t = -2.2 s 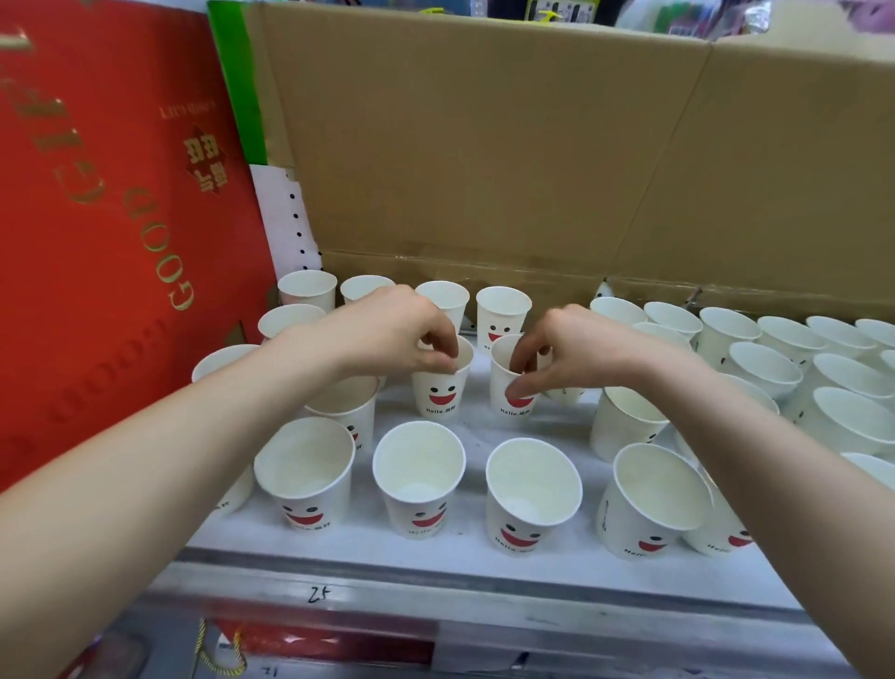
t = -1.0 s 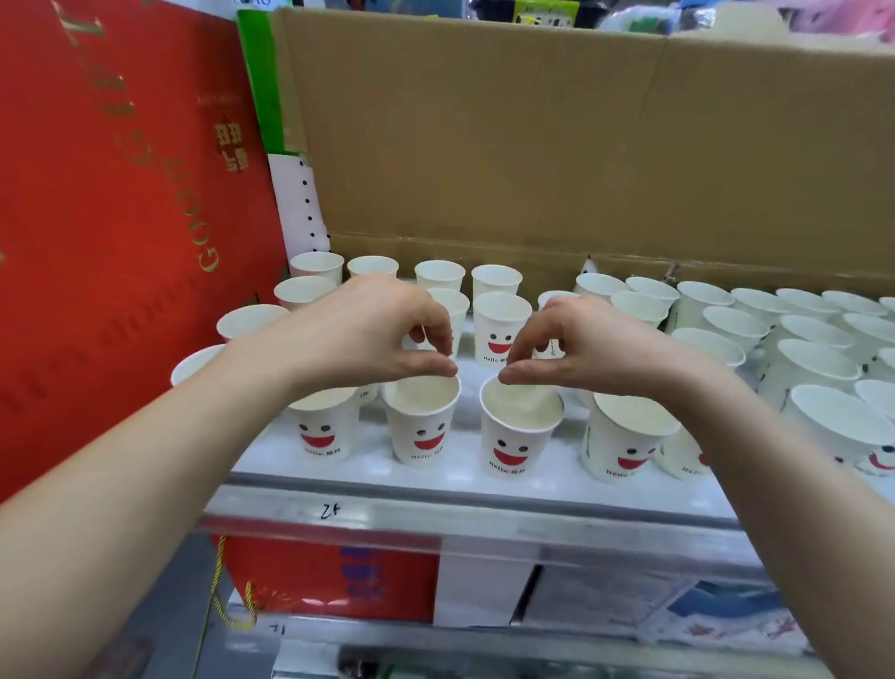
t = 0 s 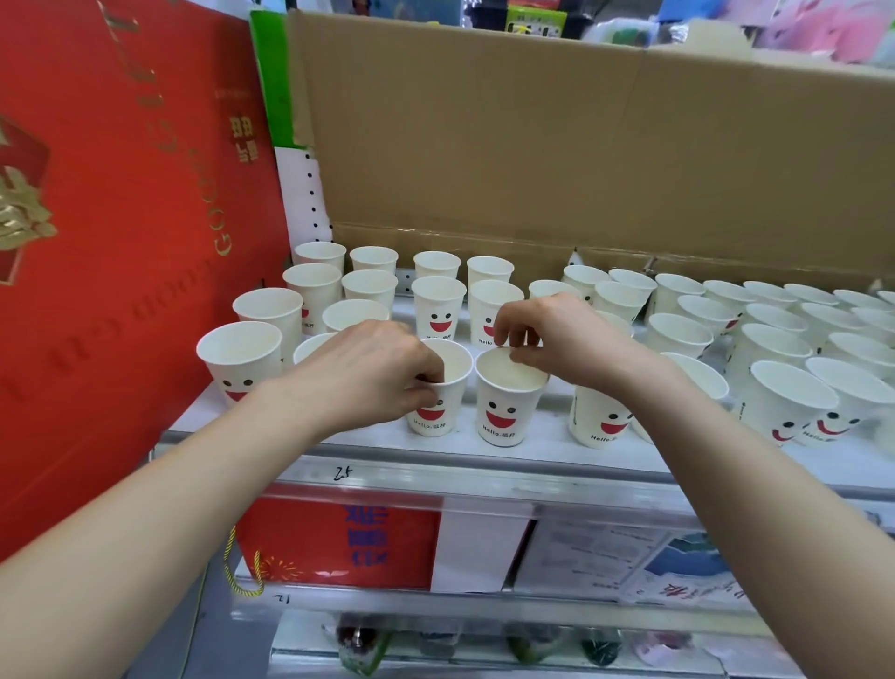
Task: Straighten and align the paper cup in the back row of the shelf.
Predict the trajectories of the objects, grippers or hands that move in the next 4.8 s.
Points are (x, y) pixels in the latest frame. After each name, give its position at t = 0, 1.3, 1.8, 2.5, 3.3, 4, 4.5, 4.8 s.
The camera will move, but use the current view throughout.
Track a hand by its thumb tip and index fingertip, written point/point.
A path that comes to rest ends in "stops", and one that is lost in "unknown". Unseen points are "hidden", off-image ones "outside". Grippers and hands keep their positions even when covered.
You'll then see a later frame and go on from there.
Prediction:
white paper cup with laughing face: (438, 307) (438, 307) (438, 307) (438, 307) (438, 307) (436, 296) (437, 289) (438, 288)
white paper cup with laughing face: (491, 311) (491, 311) (491, 311) (491, 311) (491, 311) (488, 304) (490, 296) (487, 290)
white paper cup with laughing face: (551, 293) (551, 293) (580, 280) (454, 307) (443, 326) (439, 331) stops
white paper cup with laughing face: (593, 342) (593, 342) (600, 336) (519, 328) (507, 331) stops
left hand: (437, 391)/(431, 386) (566, 303)/(575, 285) (557, 269)/(558, 268) (435, 297)/(444, 296) (439, 286)/(455, 289) (418, 264)/(441, 265) (452, 264)/(458, 262) (460, 327)/(468, 306)
right hand: (518, 350)/(499, 342) (648, 306)/(629, 307) (602, 313)/(596, 315) (546, 312)/(537, 315) (528, 284)/(530, 294) (505, 275)/(498, 277) (503, 270)/(505, 276) (502, 317)/(499, 313)

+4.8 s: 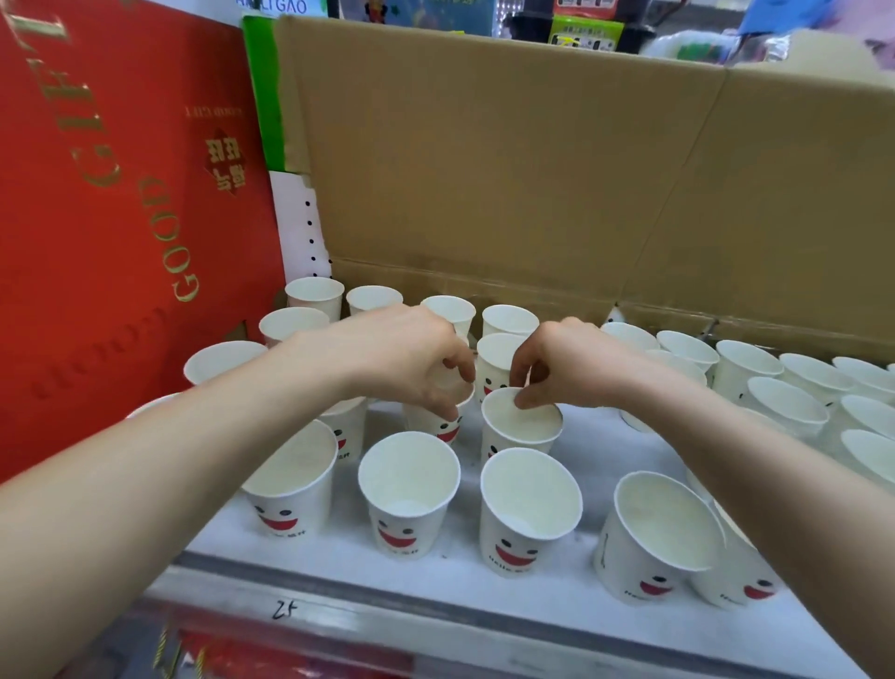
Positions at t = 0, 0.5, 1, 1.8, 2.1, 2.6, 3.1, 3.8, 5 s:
white paper cup with laughing face: (408, 490) (408, 490) (408, 490) (408, 490) (408, 490) (413, 509) (434, 513) stops
white paper cup with laughing face: (526, 508) (526, 508) (526, 508) (526, 508) (526, 508) (510, 512) (499, 510) stops
white paper cup with laughing face: (520, 423) (515, 416) (509, 414) (553, 426) stops
white paper cup with laughing face: (712, 365) (712, 365) (712, 365) (712, 365) (712, 365) (712, 365) (712, 365) (690, 358) (677, 349)
left hand: (459, 415)/(474, 382) (413, 409)/(433, 408) (410, 372)/(445, 358) (427, 361)/(449, 343) (454, 432)/(460, 384) (456, 517)/(464, 434) (497, 500)/(480, 424) (612, 349)/(625, 346) (627, 372)/(659, 373)
right hand: (517, 398)/(513, 390) (524, 389)/(522, 384) (525, 388)/(526, 384) (528, 368)/(529, 371) (499, 427)/(515, 425) (472, 514)/(519, 461) (536, 442)/(544, 388) (704, 368)/(690, 355) (719, 361)/(695, 367)

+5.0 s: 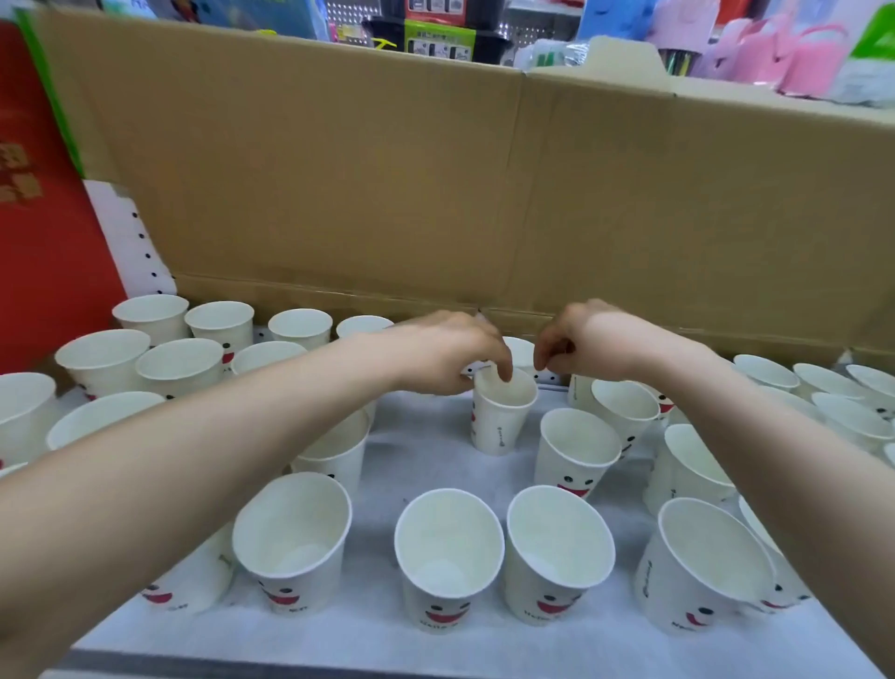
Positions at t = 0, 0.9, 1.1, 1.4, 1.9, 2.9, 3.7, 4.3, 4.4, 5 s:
white paper cup with laughing face: (519, 354) (501, 367) (490, 364) (488, 365) (493, 354) stops
white paper cup with laughing face: (501, 409) (421, 400) (426, 396) (424, 398) (423, 403) (422, 403) (433, 411) stops
white paper cup with laughing face: (575, 452) (575, 452) (575, 452) (575, 452) (512, 439) (484, 415) (512, 452) stops
white paper cup with thin smile: (624, 414) (624, 414) (624, 414) (624, 414) (624, 414) (624, 414) (621, 439) (532, 440) (495, 441) (434, 450)
left hand: (469, 380)/(501, 379) (422, 397)/(430, 379) (413, 394)/(412, 387) (413, 392)/(422, 382) (424, 393)/(427, 388) (418, 398)/(422, 392) (494, 501)/(501, 470) (402, 421)/(416, 383) (374, 413)/(390, 377) (416, 466)/(424, 440)
right hand: (557, 364)/(536, 371) (520, 364)/(515, 357) (519, 368)/(519, 369) (525, 354)/(506, 354) (512, 401)/(508, 395) (507, 412)/(513, 410) (615, 429)/(589, 412) (554, 430)/(545, 432) (508, 434)/(502, 433) (510, 418)/(510, 431)

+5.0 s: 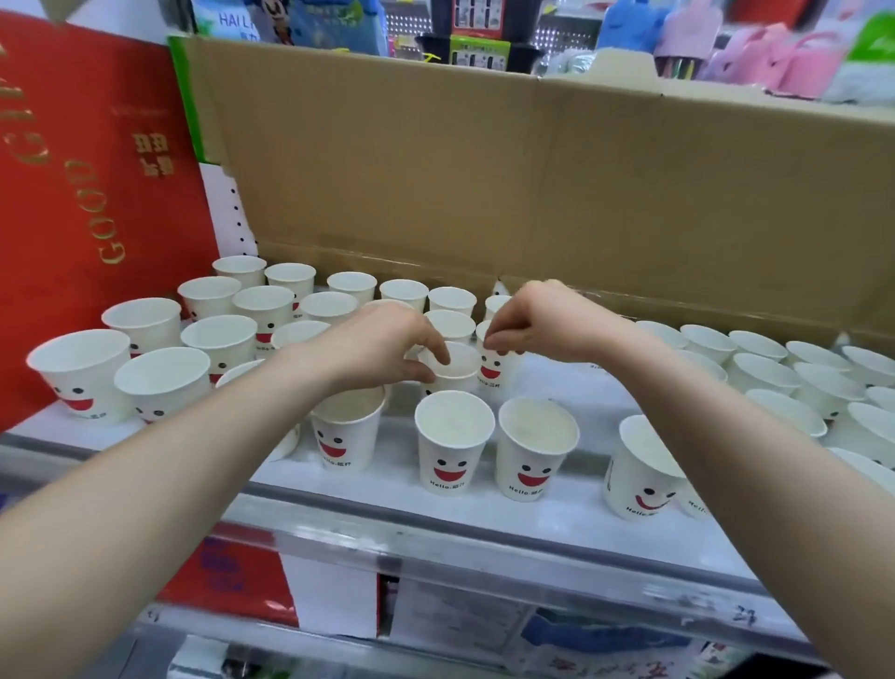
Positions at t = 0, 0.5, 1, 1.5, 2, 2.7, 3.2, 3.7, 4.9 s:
white paper cup with laughing face: (453, 440) (453, 440) (453, 440) (453, 440) (453, 440) (454, 451) (423, 442) (429, 442) (454, 423)
white paper cup with laughing face: (534, 447) (534, 447) (534, 447) (534, 447) (534, 447) (530, 450) (490, 440) (509, 444) (486, 466)
white paper cup with red mouth: hidden (659, 401) (563, 388) (512, 378) (503, 377) stops
left hand: (436, 376)/(443, 361) (447, 374)/(450, 372) (442, 371)/(443, 370) (434, 370)/(438, 366) (435, 364)/(438, 361) (482, 446)/(473, 423) (430, 452)/(421, 448) (431, 449)/(427, 445) (596, 332)/(616, 316)
right hand: (509, 343)/(509, 354) (638, 394)/(629, 378) (587, 364)/(564, 366) (536, 391)/(522, 385) (532, 385)/(518, 382) (510, 431)/(525, 430) (492, 456)/(497, 452) (509, 467)/(513, 453) (712, 346)/(708, 330)

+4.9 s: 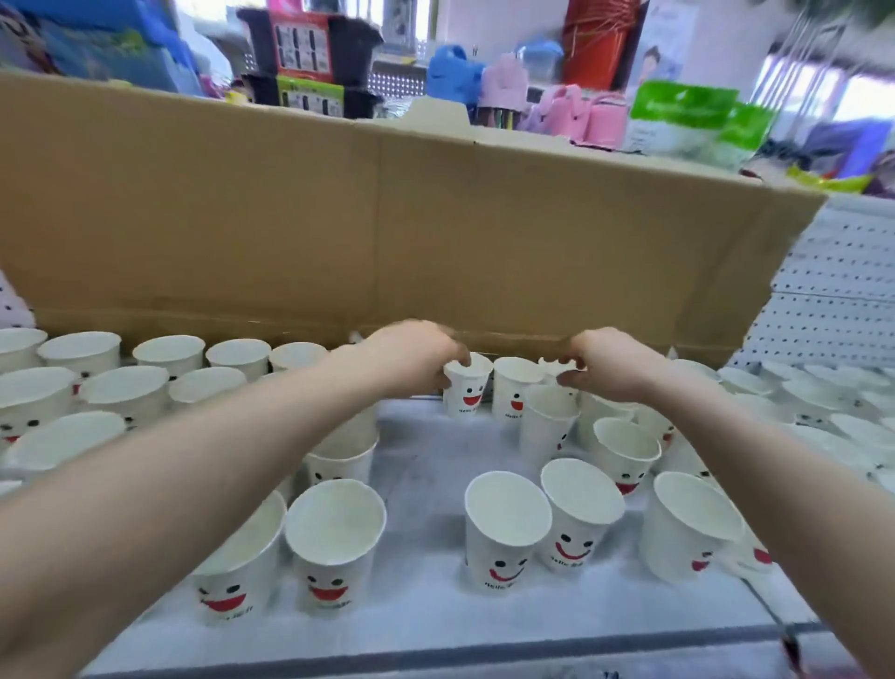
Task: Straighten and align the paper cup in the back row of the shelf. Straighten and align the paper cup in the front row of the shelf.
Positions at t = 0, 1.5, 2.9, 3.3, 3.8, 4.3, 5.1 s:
white paper cup with laughing face: (466, 382) (438, 386) (428, 366) stops
white paper cup with thin smile: (505, 529) (505, 529) (459, 532) (465, 550) (449, 564) (441, 549) (436, 539)
white paper cup with thin smile: (576, 512) (576, 512) (576, 512) (542, 507) (464, 478) (443, 458) (431, 462)
left hand: (449, 379)/(469, 359) (480, 394)/(492, 379) (487, 472)/(481, 451) (500, 564)/(484, 477) (487, 591)/(475, 509) (477, 573)/(466, 502) (430, 566)/(439, 549)
right hand: (559, 379)/(556, 363) (541, 380)/(530, 373) (566, 404)/(566, 409) (530, 446)/(518, 443) (462, 408)/(457, 412) (458, 476)/(452, 467) (476, 467)/(455, 467)

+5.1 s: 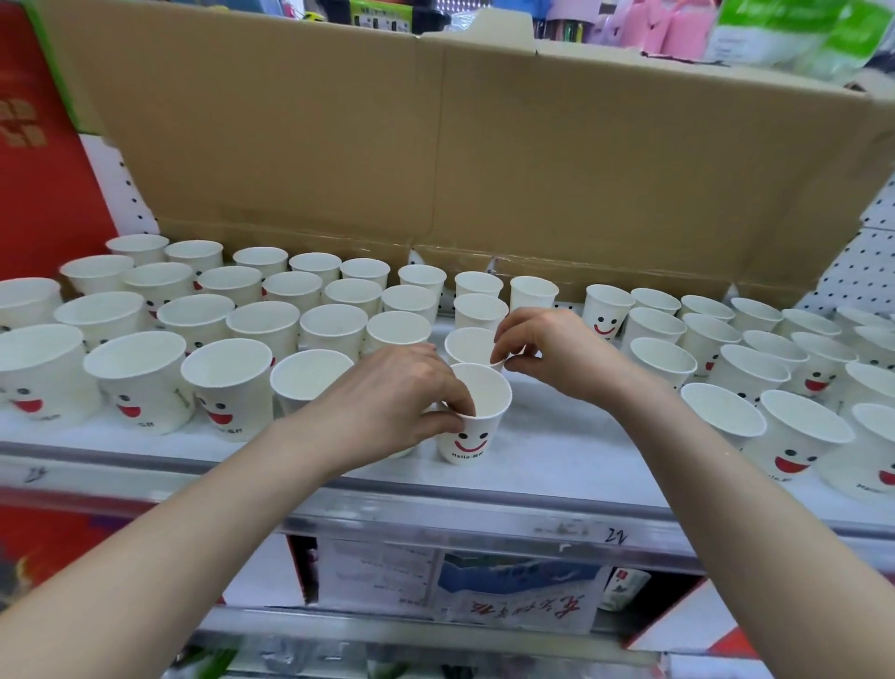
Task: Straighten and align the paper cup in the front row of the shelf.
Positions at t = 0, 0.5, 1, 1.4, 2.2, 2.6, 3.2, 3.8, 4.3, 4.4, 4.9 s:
white paper cup with laughing face: (310, 379) (310, 379) (310, 379) (307, 400) (290, 378) (281, 367) stops
white paper cup with laughing face: (378, 435) (378, 435) (378, 435) (408, 398) (406, 404) (407, 400) (410, 400) (406, 400) (409, 401) (407, 401) (401, 404)
left hand: (466, 423)/(474, 412) (459, 407)/(476, 373) (324, 398)/(333, 358) (309, 403)/(313, 392) (391, 407)/(407, 372) (400, 407)/(389, 404) (401, 401)/(402, 396) (392, 404)/(394, 399) (395, 408)/(396, 405) (397, 409)/(395, 406) (394, 406)/(400, 395)
right hand: (513, 363)/(494, 361) (527, 338)/(490, 346) (391, 390)/(405, 373) (388, 412)/(387, 395) (469, 421)/(465, 393) (526, 404)/(477, 408) (476, 416)/(471, 412) (488, 417)/(476, 407) (511, 418)/(488, 411) (524, 413)/(485, 411) (511, 357)/(498, 350)

